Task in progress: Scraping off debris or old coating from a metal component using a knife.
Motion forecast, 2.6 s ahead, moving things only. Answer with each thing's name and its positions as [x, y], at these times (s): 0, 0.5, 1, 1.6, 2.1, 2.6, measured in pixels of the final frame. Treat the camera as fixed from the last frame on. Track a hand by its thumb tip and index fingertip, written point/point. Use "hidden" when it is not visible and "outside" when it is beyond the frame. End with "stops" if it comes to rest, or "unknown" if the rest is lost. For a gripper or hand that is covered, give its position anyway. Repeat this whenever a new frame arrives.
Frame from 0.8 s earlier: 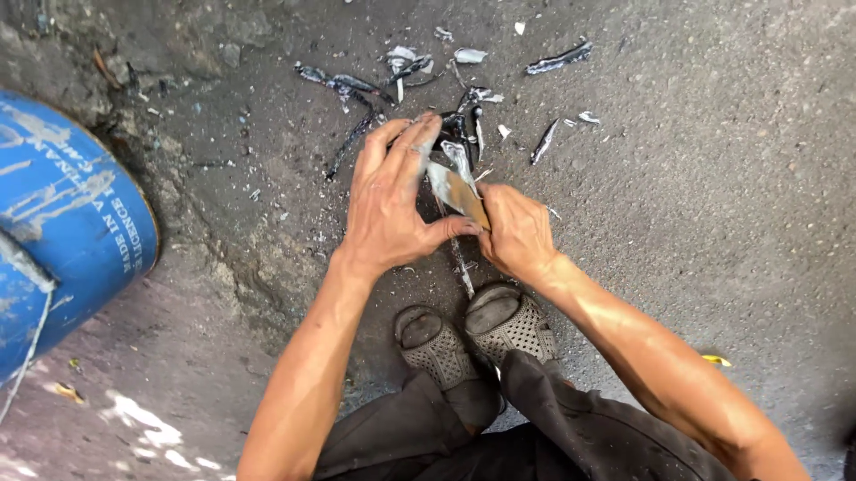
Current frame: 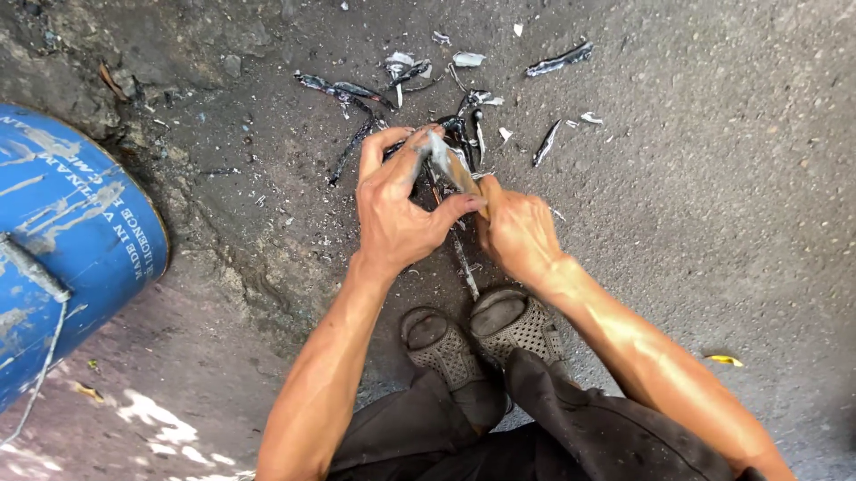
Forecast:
rusty flat-bladed knife: [457, 171] [461, 168] [481, 153] [587, 137] [466, 197] [446, 179]
bunch of black and white scrap strips: [452, 139] [438, 145] [438, 156] [446, 144] stops
left hand: [487, 208]/[437, 129] [490, 193]/[430, 137] [484, 220]/[426, 115] [483, 65]/[459, 71] [472, 229]/[407, 116] [474, 212]/[424, 139]
right hand: [490, 211]/[490, 194] [485, 204]/[483, 190] [498, 193]/[503, 178] [556, 177]/[534, 189] [485, 234]/[496, 161] [469, 206]/[464, 141]

